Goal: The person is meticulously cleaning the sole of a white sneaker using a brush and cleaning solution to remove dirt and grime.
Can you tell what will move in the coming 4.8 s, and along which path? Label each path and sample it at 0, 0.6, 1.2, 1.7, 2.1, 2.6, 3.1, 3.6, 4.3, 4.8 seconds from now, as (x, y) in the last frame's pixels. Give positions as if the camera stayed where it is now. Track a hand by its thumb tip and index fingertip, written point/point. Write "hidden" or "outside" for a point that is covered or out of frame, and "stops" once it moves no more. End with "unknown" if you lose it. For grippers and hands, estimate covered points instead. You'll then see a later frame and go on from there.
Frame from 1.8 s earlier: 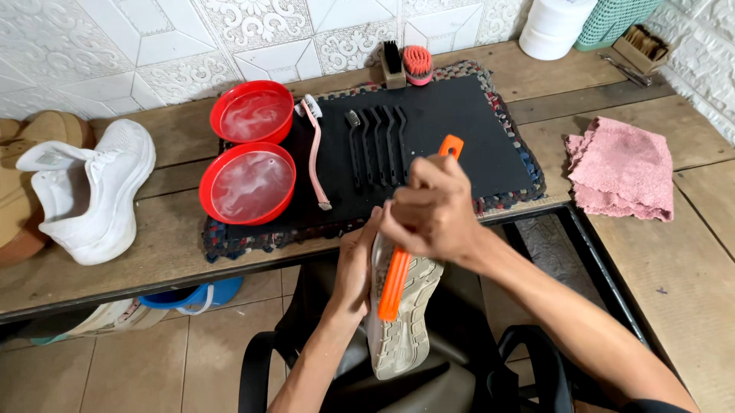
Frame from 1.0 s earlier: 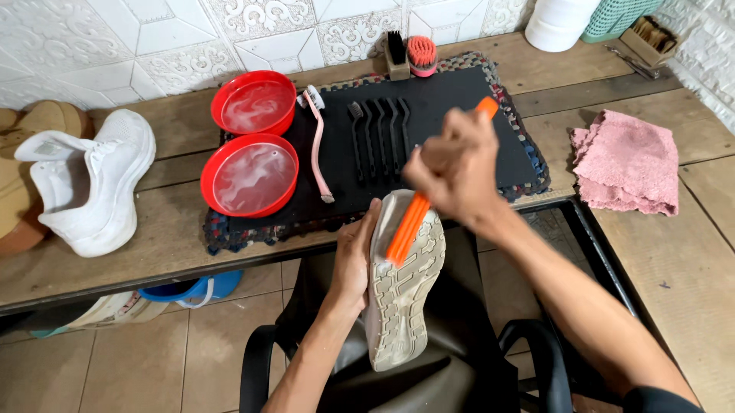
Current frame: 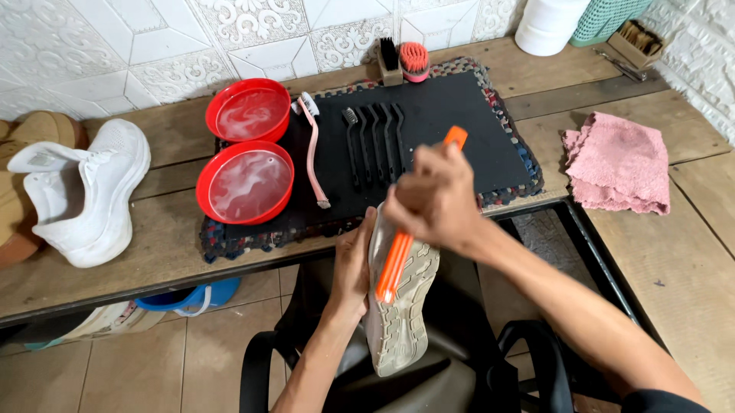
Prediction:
white sneaker with dirty sole: (404, 291) (401, 288) (400, 287) (398, 296) (395, 286) (398, 287) (397, 286) (397, 288) (382, 283) (377, 285)
long orange scrub brush: (416, 215) (419, 191) (425, 177) (412, 230) (435, 170) (410, 214) (413, 214) (443, 171) (496, 92) (487, 122)
left hand: (373, 215)/(385, 252) (373, 215)/(389, 254) (369, 219)/(387, 253) (369, 220)/(388, 255) (366, 220)/(385, 253) (372, 221)/(386, 257) (366, 223)/(381, 256) (363, 225)/(381, 260) (344, 215)/(366, 223) (342, 219)/(364, 221)
right hand: (395, 184)/(423, 214) (398, 161)/(425, 190) (409, 150)/(431, 178) (384, 201)/(412, 234) (420, 143)/(443, 169) (384, 188)/(415, 217) (392, 186)/(419, 214) (434, 146)/(451, 176) (479, 87)/(497, 106) (653, 129)/(715, 126)

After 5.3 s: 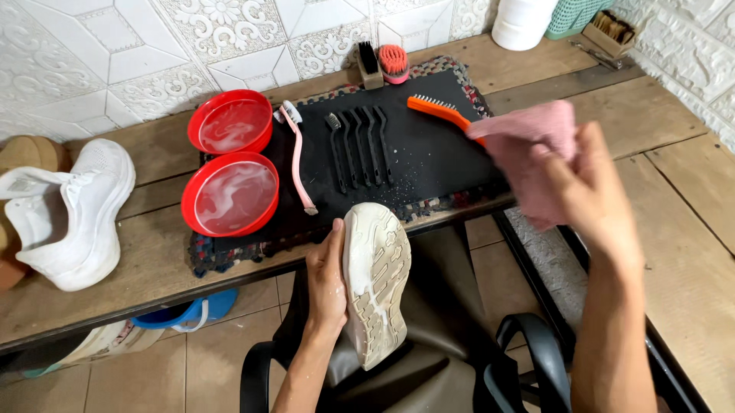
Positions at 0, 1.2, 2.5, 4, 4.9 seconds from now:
white sneaker with dirty sole: (376, 285) (368, 301) (354, 266) (368, 301) (378, 284)
pink cloth: (534, 157) (371, 216) (435, 297) (375, 242) (582, 159)
left hand: (338, 223)/(331, 264) (331, 230)/(346, 261) (313, 225)/(311, 264) (330, 247)/(341, 218) (336, 236)/(352, 217)
right hand: (542, 150)/(561, 153) (365, 268)/(345, 227) (442, 253)/(452, 284) (400, 294)/(371, 263) (639, 111)/(670, 99)

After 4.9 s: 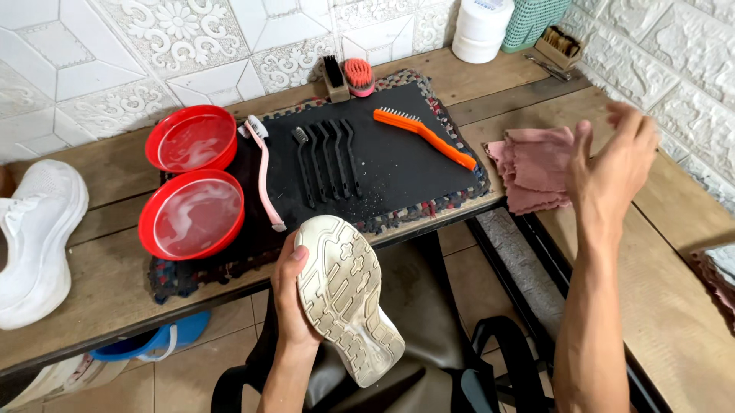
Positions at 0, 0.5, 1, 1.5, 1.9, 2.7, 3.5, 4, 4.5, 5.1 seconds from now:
white sneaker with dirty sole: (347, 298) (346, 280) (347, 278) (337, 290) (326, 290) (312, 286) (310, 291) (313, 291) (311, 291) (348, 291)
long orange scrub brush: (427, 134) (427, 134) (427, 134) (419, 129) (419, 85) (220, 132) (216, 194) (218, 185) (241, 140) (383, 181)
left hand: (302, 252)/(319, 231) (310, 230)/(320, 221) (343, 292)/(327, 235) (313, 292)/(319, 243) (299, 286)/(309, 240) (282, 274)/(298, 236) (280, 285)/(295, 239) (283, 280)/(297, 235) (284, 277)/(286, 226) (321, 274)/(334, 227)
right hand: (586, 122)/(612, 110) (342, 357)/(380, 234) (339, 324)/(384, 239) (435, 146)/(448, 138) (429, 99)/(439, 96) (215, 130)/(216, 125) (218, 199)/(213, 188) (233, 190)/(218, 178) (262, 147)/(250, 133) (363, 164)/(390, 185)

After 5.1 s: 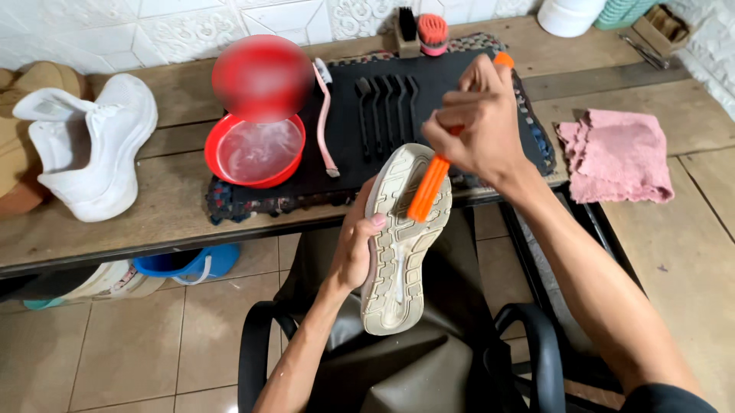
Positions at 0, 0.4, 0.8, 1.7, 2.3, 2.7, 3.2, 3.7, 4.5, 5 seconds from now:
white sneaker with dirty sole: (402, 239) (415, 231) (409, 224) (407, 234) (406, 233) (403, 224) (403, 226) (404, 229) (408, 231) (397, 227)
long orange scrub brush: (455, 135) (469, 112) (461, 112) (452, 127) (469, 100) (451, 127) (467, 105) (437, 163) (454, 98) (428, 159)
left hand: (380, 217)/(397, 175) (388, 202)/(409, 167) (381, 197)/(403, 159) (384, 206)/(407, 171) (380, 203)/(402, 168) (377, 194)/(400, 159) (377, 198)/(401, 164) (382, 201)/(403, 165) (384, 196)/(411, 165) (378, 190)/(405, 163)
right hand: (437, 115)/(461, 141) (456, 90)/(475, 112) (457, 84)/(477, 107) (442, 104)/(465, 126) (458, 76)/(482, 103) (443, 102)/(465, 123) (457, 82)/(477, 105) (416, 140)/(446, 163) (442, 69)/(473, 95) (418, 122)/(446, 140)

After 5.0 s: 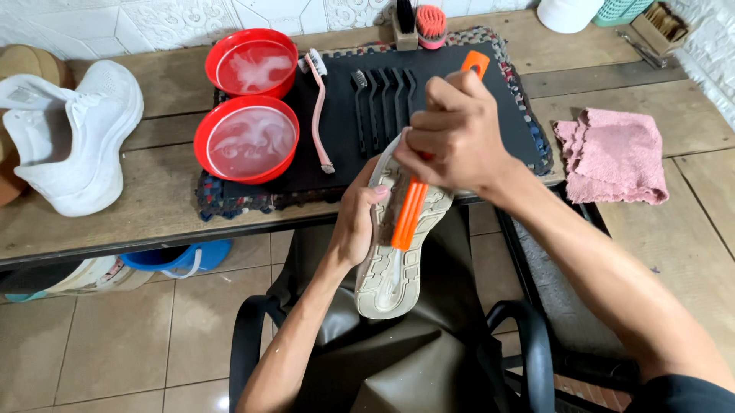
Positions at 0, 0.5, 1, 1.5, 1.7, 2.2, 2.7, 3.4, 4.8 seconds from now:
white sneaker with dirty sole: (399, 224) (403, 200) (410, 212) (407, 225) (408, 217) (404, 217) (402, 225) (403, 232) (404, 243)
long orange scrub brush: (432, 153) (459, 126) (486, 96) (440, 163) (470, 115) (479, 103) (445, 164) (479, 111) (423, 172)
left hand: (379, 185)/(407, 156) (383, 174)/(405, 134) (386, 184)/(411, 147) (389, 195)/(416, 160) (380, 191)/(401, 147) (375, 184)/(396, 147) (383, 190)/(399, 146) (373, 213)/(395, 168) (384, 205)/(410, 178)
right hand: (422, 114)/(451, 134) (448, 94)/(471, 121) (477, 67)/(504, 102) (412, 137)/(447, 156) (465, 84)/(485, 110) (471, 78)/(491, 104) (427, 136)/(447, 169) (470, 86)/(493, 110) (392, 148)/(429, 168)

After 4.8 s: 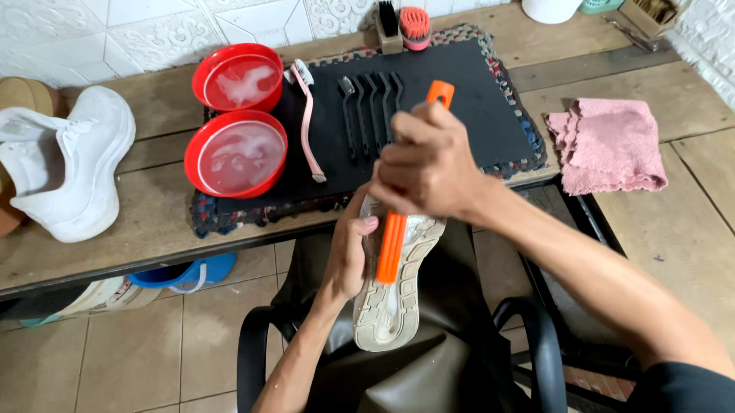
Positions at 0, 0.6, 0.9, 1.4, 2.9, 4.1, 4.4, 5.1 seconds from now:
white sneaker with dirty sole: (394, 255) (391, 246) (390, 244) (383, 232) (373, 241) (355, 237) (356, 238) (364, 241)
long orange scrub brush: (408, 184) (411, 187) (415, 181) (423, 177) (448, 55) (265, 53) (257, 121) (263, 128)
left hand: (371, 219)/(397, 189) (364, 215)/(388, 174) (360, 212)/(382, 173) (351, 202)/(365, 157) (330, 222)/(349, 177) (322, 213)/(340, 170) (327, 206)/(340, 163) (334, 207)/(344, 164)
right hand: (375, 162)/(414, 179) (391, 146)/(427, 165) (389, 157)/(422, 178) (406, 141)/(431, 170) (442, 7)/(478, 68) (265, 56)/(261, 49) (255, 121)/(252, 122) (271, 134)/(263, 126)

